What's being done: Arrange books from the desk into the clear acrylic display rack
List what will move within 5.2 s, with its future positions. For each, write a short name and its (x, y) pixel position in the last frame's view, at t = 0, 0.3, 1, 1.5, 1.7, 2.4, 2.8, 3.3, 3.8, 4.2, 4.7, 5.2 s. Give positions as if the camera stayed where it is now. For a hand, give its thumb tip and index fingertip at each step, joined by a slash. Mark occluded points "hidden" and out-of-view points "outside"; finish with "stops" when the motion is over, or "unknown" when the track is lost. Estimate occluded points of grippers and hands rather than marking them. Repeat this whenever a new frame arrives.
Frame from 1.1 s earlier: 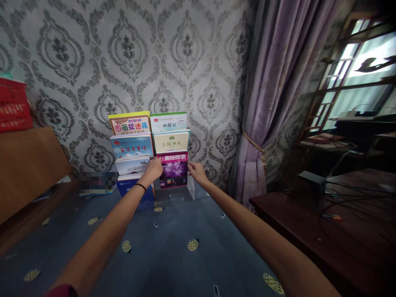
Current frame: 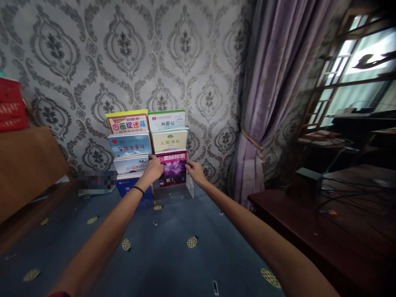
blue Earth book with black back cover: (97, 181) (97, 181) (97, 181) (97, 181) (97, 181) (97, 181) (97, 181) (96, 182) (86, 194) (101, 233) (106, 233) (113, 274)
right hand: (185, 165)/(182, 165) (185, 165)/(182, 165) (185, 166)/(182, 167) (186, 167)/(182, 168) (186, 167)/(182, 167) (186, 176)/(186, 174) (152, 223)/(151, 226) (153, 223)/(153, 226) (153, 225)/(151, 229) (152, 227)/(150, 229) (152, 228)/(149, 231) (128, 255)/(122, 250)

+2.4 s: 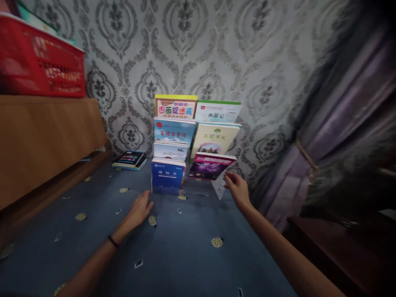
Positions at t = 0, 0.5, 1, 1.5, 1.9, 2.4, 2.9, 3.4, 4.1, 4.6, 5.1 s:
blue Earth book with black back cover: (131, 158) (131, 158) (128, 158) (121, 167) (133, 206) (134, 205) (142, 244) (138, 243) (141, 246) (139, 243) (142, 244)
left hand: (150, 201)/(151, 191) (131, 167)/(128, 161) (135, 161)/(131, 164) (134, 169)/(131, 174) (157, 197)/(157, 202) (136, 191)/(137, 185) (139, 219)/(141, 211) (137, 210)/(138, 199) (140, 213)/(144, 204) (148, 233)/(157, 222) (130, 227)/(137, 216)
right hand: (222, 176)/(220, 174) (179, 212)/(176, 214) (180, 211)/(177, 214) (179, 214)/(176, 216) (178, 215)/(175, 216) (178, 216)/(174, 217) (155, 233)/(149, 225) (139, 244)/(136, 227) (141, 245)/(142, 225) (165, 241)/(158, 229) (165, 240)/(160, 230)

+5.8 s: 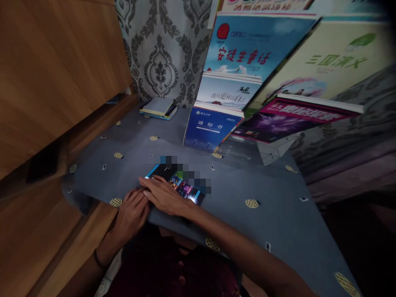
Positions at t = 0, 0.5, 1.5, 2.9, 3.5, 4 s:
blue Earth book with black back cover: (175, 183) (175, 189) (176, 186) (174, 189) (195, 180) (192, 183)
left hand: (146, 201)/(152, 198) (149, 195)/(156, 192) (155, 186)/(158, 184) (172, 207)/(179, 191) (183, 170)/(174, 181) (181, 157)/(181, 166)
right hand: (145, 192)/(136, 181) (159, 174)/(157, 162) (157, 224)/(161, 196) (211, 199)/(201, 184) (209, 193)/(207, 185) (227, 190)/(198, 187)

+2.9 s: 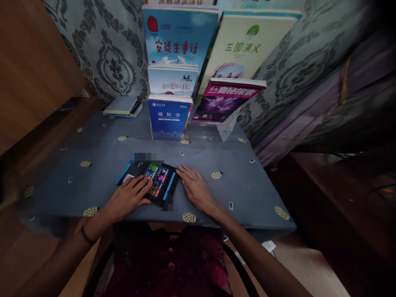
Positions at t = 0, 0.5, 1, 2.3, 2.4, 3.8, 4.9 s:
blue Earth book with black back cover: (149, 181) (165, 168) (162, 171) (172, 176) stops
left hand: (150, 198)/(154, 182) (148, 160)/(144, 173) (148, 150)/(151, 159) (154, 171)/(156, 161) (154, 172)/(157, 162) (172, 154)/(178, 152) (169, 152)/(175, 151)
right hand: (184, 181)/(173, 171) (180, 176)/(178, 170) (188, 167)/(167, 173) (148, 164)/(148, 154) (152, 162)/(151, 152) (205, 193)/(189, 191) (188, 211)/(182, 191)

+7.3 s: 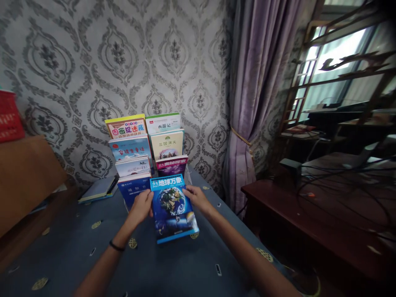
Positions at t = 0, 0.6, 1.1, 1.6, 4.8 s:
blue Earth book with black back cover: (172, 207) (172, 163) (171, 164) (172, 168) (171, 169)
left hand: (155, 192)/(153, 200) (158, 160)/(158, 162) (158, 163)/(160, 162) (158, 167)/(157, 168) unknown
right hand: (180, 189)/(186, 196) (183, 156)/(185, 160) (183, 158)/(181, 160) (184, 164)/(183, 166) (183, 165)/(181, 166)

